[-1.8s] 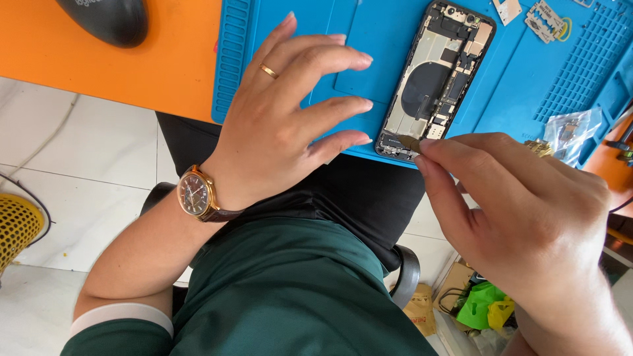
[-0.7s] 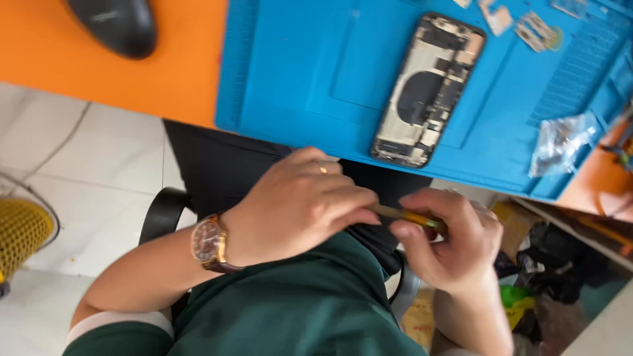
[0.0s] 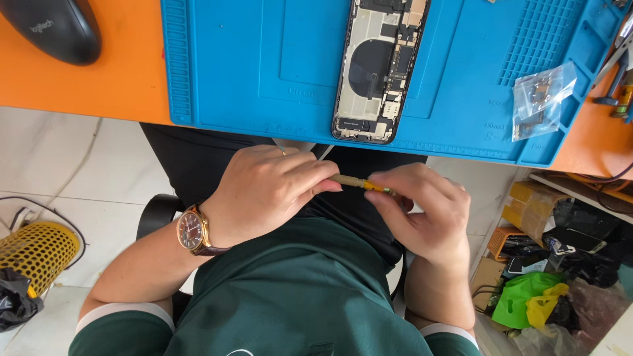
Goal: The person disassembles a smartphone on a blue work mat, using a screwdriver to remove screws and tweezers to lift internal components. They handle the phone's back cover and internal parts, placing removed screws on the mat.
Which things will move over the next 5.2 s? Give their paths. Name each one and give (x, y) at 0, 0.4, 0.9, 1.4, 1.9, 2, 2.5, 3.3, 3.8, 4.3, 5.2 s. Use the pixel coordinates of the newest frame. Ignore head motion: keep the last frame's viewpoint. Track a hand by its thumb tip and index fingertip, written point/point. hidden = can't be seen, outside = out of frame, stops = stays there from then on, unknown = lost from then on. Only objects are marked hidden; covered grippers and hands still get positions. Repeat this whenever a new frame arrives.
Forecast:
precision screwdriver with olive and yellow handle: (358, 183) (355, 185) (353, 180) (383, 177) (387, 154) (385, 152) (377, 135) hidden hidden (256, 82) hidden
left hand: (341, 191)/(329, 179) (340, 192)/(329, 179) (331, 199)/(337, 173) (328, 191)/(322, 148) (249, 94)/(257, 64) (248, 93)/(257, 65) (243, 92)/(256, 62) (242, 87)/(253, 65) (243, 91)/(254, 65) (194, 79)/(205, 25) (190, 72)/(217, 32)
right hand: (370, 197)/(377, 182) (362, 200)/(383, 180) (366, 191)/(370, 181) (388, 192)/(389, 179) (375, 163)/(392, 148) (372, 161)/(390, 148) (353, 130)/(360, 114) (351, 144)/(338, 119) (359, 147)/(351, 133) (264, 95)/(265, 76) (621, 135)/(612, 121)

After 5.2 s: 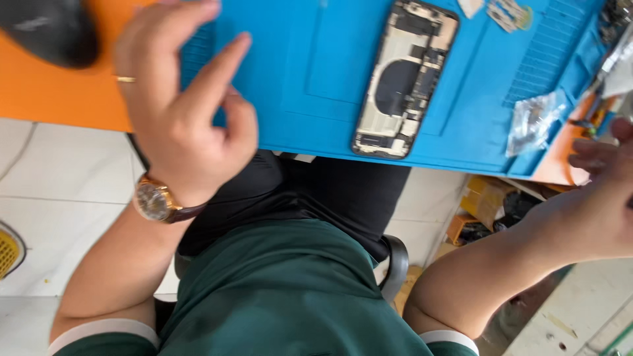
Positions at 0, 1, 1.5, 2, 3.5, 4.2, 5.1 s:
precision screwdriver with olive and yellow handle: hidden (412, 167) (413, 163) hidden (273, 84) (397, 160) (390, 155)
left hand: (214, 85)/(247, 41) (318, 111)/(342, 91) (321, 107)/(342, 91) (355, 175)/(369, 102) (199, 87)/(237, 54) (191, 85)/(241, 30) (205, 87)/(245, 36)
right hand: (609, 159)/(601, 146) (404, 169)/(408, 158) (398, 161)/(408, 154) (370, 147)/(431, 179) (279, 98)/(281, 87) (409, 158)/(403, 169) (403, 156)/(395, 167)

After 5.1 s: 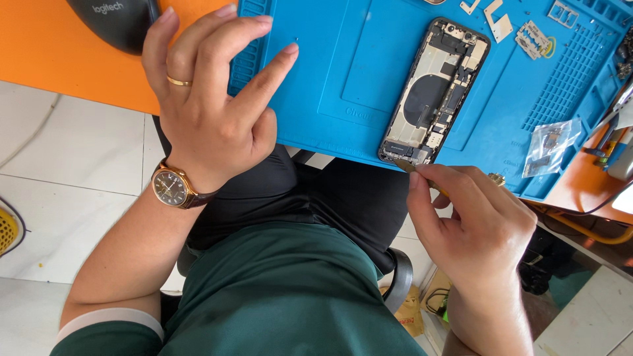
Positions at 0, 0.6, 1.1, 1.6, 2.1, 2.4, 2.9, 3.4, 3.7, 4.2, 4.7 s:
precision screwdriver with olive and yellow handle: (413, 171) (408, 167) (404, 171) (407, 165) (330, 110) (307, 96) (390, 136) (309, 97) (320, 116) (458, 181) (419, 165)
left hand: (252, 91)/(295, 49) (250, 88)/(296, 49) (242, 92)/(291, 51) (244, 92)/(292, 54) (237, 94)/(275, 61) (254, 90)/(288, 70) (248, 92)/(287, 63) (253, 93)/(290, 72) (252, 85)/(289, 69) (240, 87)/(293, 64) (242, 94)/(297, 59)
right hand: (426, 173)/(418, 183) (418, 175)/(417, 183) (412, 181)/(378, 158) (416, 179)/(416, 179) (342, 133)/(343, 127) (317, 120)/(315, 110) (401, 151)/(399, 150) (335, 116)/(312, 113) (339, 138)/(334, 131) (470, 188)/(467, 186) (427, 177)/(427, 178)

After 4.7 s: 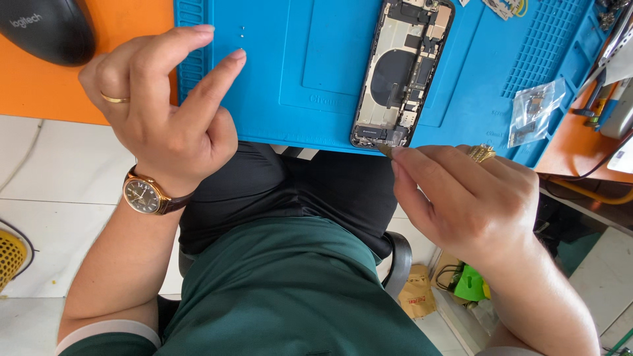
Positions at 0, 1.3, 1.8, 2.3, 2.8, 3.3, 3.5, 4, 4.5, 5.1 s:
precision screwdriver with olive and yellow handle: (388, 151) hidden (367, 138) (293, 90) (402, 130) (399, 156) (398, 155) (391, 153) (355, 131) (302, 98)
left hand: (190, 99)/(243, 54) (191, 92)/(243, 62) (192, 97)/(237, 50) (208, 94)/(252, 49) (193, 86)/(252, 51) (196, 83)/(260, 53) (195, 85)/(260, 51) (195, 90)/(253, 46) (200, 89)/(249, 48) (241, 115)/(239, 29)
right hand: (397, 163)/(398, 164) (397, 174)/(378, 153) (385, 153)/(380, 149) (300, 106)/(300, 88) (413, 136)/(413, 137) (414, 161)/(415, 171) (413, 160)/(412, 168) (390, 164)/(428, 196) (393, 181)/(389, 154) (315, 117)/(316, 99)

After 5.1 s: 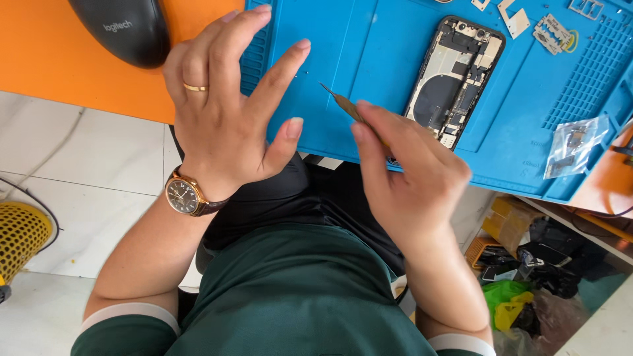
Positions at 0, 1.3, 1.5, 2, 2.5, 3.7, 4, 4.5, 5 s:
precision screwdriver with olive and yellow handle: (354, 112) (451, 178) (450, 177) (445, 177) (448, 177) (435, 173) (441, 175) (451, 179) (349, 104)
left hand: (298, 123)/(303, 44) (305, 105)/(307, 67) (303, 104)/(310, 66) (304, 105)/(305, 58) (305, 106)/(309, 64) (303, 101)/(309, 58) (302, 105)/(306, 59) (315, 115)/(302, 63) (287, 96)/(326, 58)
right hand: (364, 130)/(367, 114) (466, 180)/(465, 192) (465, 179)/(464, 192) (458, 184)/(461, 195) (456, 187)/(463, 194) (447, 188)/(441, 184) (449, 203)/(437, 177) (465, 200)/(464, 197) (358, 130)/(361, 116)

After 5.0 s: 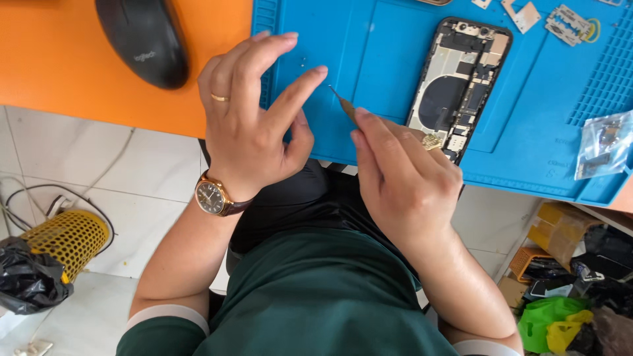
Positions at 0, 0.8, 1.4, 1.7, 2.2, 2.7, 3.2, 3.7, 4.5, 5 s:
precision screwdriver with olive and yellow handle: (350, 111) (359, 116) (349, 112) (443, 151) (480, 182) (478, 179) (477, 177) (470, 174) (484, 169) (371, 111)
left hand: (292, 107)/(325, 70) (293, 110)/(321, 64) (297, 108)/(331, 86) (295, 111)/(326, 79) (291, 106)/(327, 69) (293, 105)/(325, 69) (291, 108)/(325, 70) (288, 109)/(322, 70) (290, 109)/(322, 70) (292, 108)/(328, 68)
right hand: (360, 135)/(361, 122) (376, 148)/(369, 133) (364, 143)/(358, 130) (465, 170)/(459, 166) (496, 194)/(499, 200) (490, 188)/(497, 194) (495, 183)/(497, 194) (475, 188)/(485, 191) (502, 185)/(493, 188) (377, 126)/(380, 113)

